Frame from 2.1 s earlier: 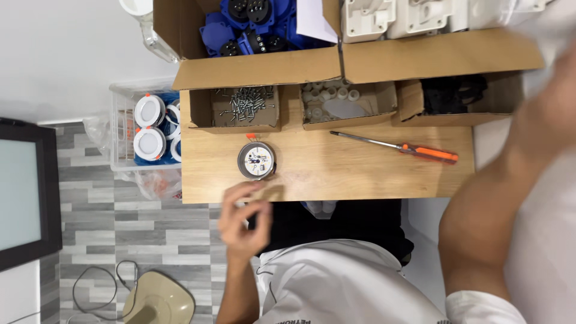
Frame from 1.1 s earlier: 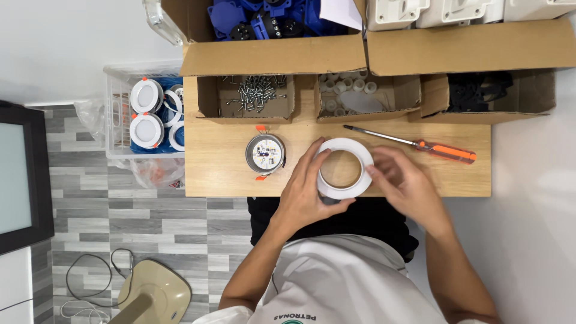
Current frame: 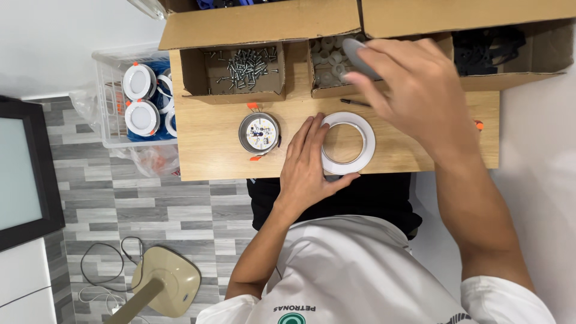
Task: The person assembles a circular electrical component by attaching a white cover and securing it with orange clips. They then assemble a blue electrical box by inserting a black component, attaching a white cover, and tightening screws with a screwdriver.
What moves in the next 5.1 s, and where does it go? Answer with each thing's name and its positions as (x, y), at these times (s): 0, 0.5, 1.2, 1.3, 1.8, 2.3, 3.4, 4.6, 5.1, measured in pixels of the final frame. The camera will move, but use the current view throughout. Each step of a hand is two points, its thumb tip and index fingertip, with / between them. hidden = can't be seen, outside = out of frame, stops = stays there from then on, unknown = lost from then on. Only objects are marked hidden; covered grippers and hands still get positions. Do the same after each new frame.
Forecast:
white diffuser disc: (360, 58) (357, 125) (346, 138) (343, 137) (346, 141) (346, 140) (346, 136) (345, 131) (345, 131)
round metal LED housing with orange clips: (258, 133) (258, 133) (258, 133) (258, 133) (258, 133) (258, 133) (258, 133) (346, 176) (349, 154)
left hand: (359, 173)/(327, 126) (358, 171)/(330, 125) (355, 160)/(337, 122) (352, 159)/(337, 123) (350, 165)/(337, 124) (351, 166)/(341, 131) (350, 162)/(344, 147) (333, 188)/(330, 151) (339, 160)/(322, 148)
right hand: (348, 74)/(362, 55) (373, 130)/(379, 113) (377, 136)/(377, 118) (389, 128)/(387, 115) (394, 125)/(384, 120) (390, 127)/(382, 122) (355, 152)/(353, 144) (360, 188)/(372, 145) (361, 147)/(368, 132)

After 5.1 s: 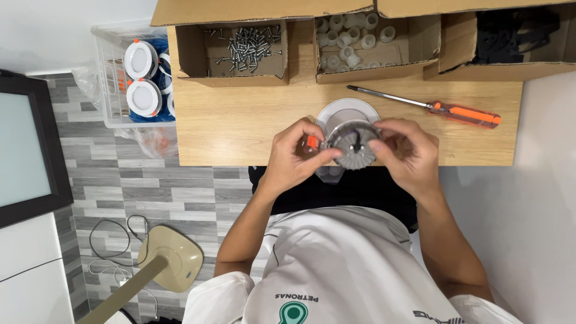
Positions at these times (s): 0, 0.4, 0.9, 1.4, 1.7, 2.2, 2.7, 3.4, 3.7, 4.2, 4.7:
white plastic trim ring: (348, 124) (348, 124) (348, 124) (348, 124) (348, 124) (348, 124) (348, 124) (348, 124) (348, 124) (354, 135) (352, 135)
round metal LED housing with orange clips: (352, 145) (351, 131) (350, 130) (349, 129) (349, 130) (349, 130) (349, 129) (356, 130) (354, 130) (352, 134) (350, 134)
left hand: (341, 152)/(324, 138) (340, 132)/(337, 117) (341, 131)/(339, 116) (340, 129)/(338, 116) (340, 129)/(338, 116) (339, 130)/(338, 117) (338, 129)/(332, 110) (366, 151)/(369, 106) (366, 149)/(368, 110) (367, 153)/(375, 122) (369, 152)/(370, 127)
right hand: (366, 138)/(374, 123) (358, 134)/(366, 111) (355, 133)/(362, 110) (355, 132)/(360, 111) (355, 132)/(360, 111) (356, 133)/(362, 112) (355, 134)/(361, 112) (354, 134)/(373, 111) (356, 135)/(377, 113) (366, 152)/(385, 125) (373, 140)/(374, 134)

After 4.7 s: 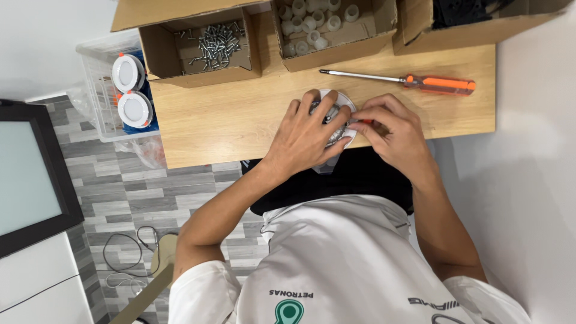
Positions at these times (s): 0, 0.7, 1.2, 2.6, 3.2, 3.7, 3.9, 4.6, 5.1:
white plastic trim ring: (329, 121) (358, 151) (356, 160) (362, 149) (332, 132) (334, 175) (333, 157) (307, 159) (142, 153)
white diffuser disc: hidden hidden hidden (364, 146) (332, 131) (333, 147) (334, 153) (308, 155) (144, 151)
round metal LED housing with orange clips: (329, 121) (338, 151) (337, 159) (341, 152) (337, 159) (333, 165) hidden hidden hidden
left hand: (350, 137)/(348, 111) (355, 167)/(358, 127) (346, 177)/(359, 141) (335, 178)/(341, 130) (298, 146)/(300, 125) (305, 184)/(311, 162) (304, 180)/(303, 151) (268, 168)/(273, 155) (108, 168)/(121, 153)
right hand: (353, 123)/(352, 117) (338, 199)/(361, 103) (339, 207)/(362, 111) (327, 185)/(377, 106) (359, 149)/(367, 112) (353, 169)/(354, 147) (356, 170)/(358, 136) (345, 183)/(336, 148) (324, 142)/(321, 124)

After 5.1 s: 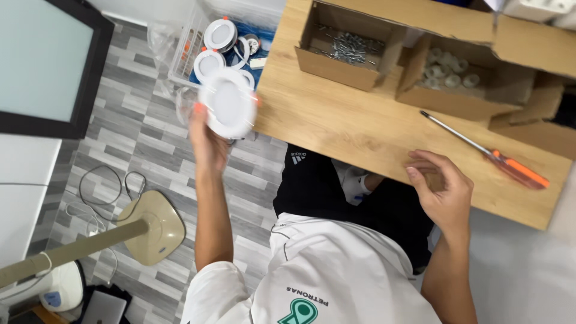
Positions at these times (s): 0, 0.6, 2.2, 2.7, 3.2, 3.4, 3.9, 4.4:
white plastic trim ring: (228, 103) (198, 61) (202, 69) stops
white diffuser disc: (228, 103) (198, 61) (202, 69) stops
blue and black electrical socket: hidden hidden hidden hidden hidden (424, 97) (415, 143) (412, 145)
left hand: (202, 101)/(214, 95) (199, 71)/(198, 68) unknown
right hand: (408, 167)/(415, 151) (399, 152)/(400, 151) (402, 160)/(405, 158) (400, 161)/(402, 160) (405, 159)/(406, 159) (409, 163)/(413, 157) outside (574, 93)/(575, 86)

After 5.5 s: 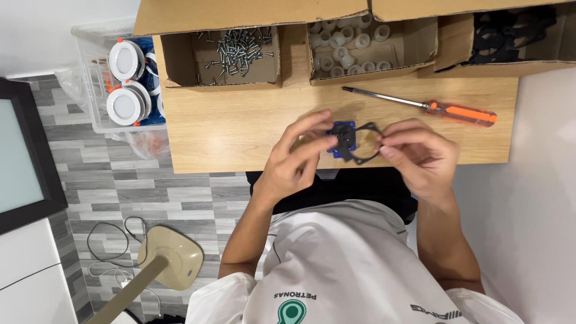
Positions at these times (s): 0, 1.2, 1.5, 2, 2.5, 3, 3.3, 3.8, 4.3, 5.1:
black rubber gasket: (364, 143) (344, 134) (343, 133) (343, 133) (342, 133) (342, 137) (341, 137) (340, 139) (339, 143) (342, 144)
left hand: (323, 142)/(340, 140) (329, 138)/(338, 140) (329, 139)/(337, 140) (330, 139)/(337, 140) (332, 143)/(334, 141) (329, 147)/(334, 149) (340, 158)/(333, 150) (343, 159)/(326, 137) (345, 159)/(325, 129) (344, 160)/(329, 132)
right hand: (382, 147)/(386, 139) (359, 139)/(356, 139) (358, 138)/(355, 139) (356, 137)/(354, 137) (354, 137)/(352, 137) (360, 139)/(353, 144) (360, 140)/(350, 144) (358, 125)/(353, 117) (350, 125)/(349, 125) (350, 128)/(353, 123)

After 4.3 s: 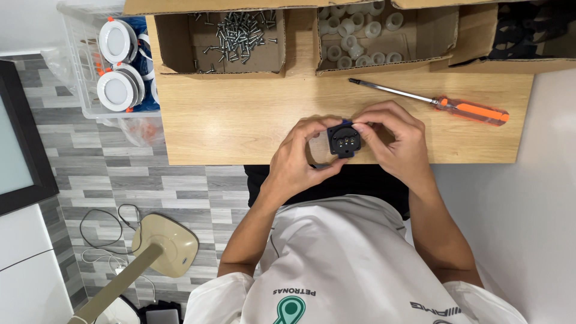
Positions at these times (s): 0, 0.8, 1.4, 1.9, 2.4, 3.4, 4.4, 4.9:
blue and black electrical socket: (344, 139) (346, 140) (350, 138) (348, 128) (344, 128) (316, 123) (298, 138) (342, 150)
black rubber gasket: (344, 140) (346, 141) (350, 139) (349, 129) (345, 129) (317, 122) (296, 138) hidden
left hand: (349, 157)/(329, 125) (347, 158)/(334, 128) (335, 134)/(339, 126) (333, 129)/(333, 120) (340, 143)/(343, 118) (332, 150)/(305, 93) (273, 145)/(291, 110) (348, 171)/(336, 128)
right hand: (355, 121)/(354, 121) (355, 123)/(359, 119) (363, 129)/(365, 118) (359, 135)/(357, 110) (359, 138)/(358, 107) unknown

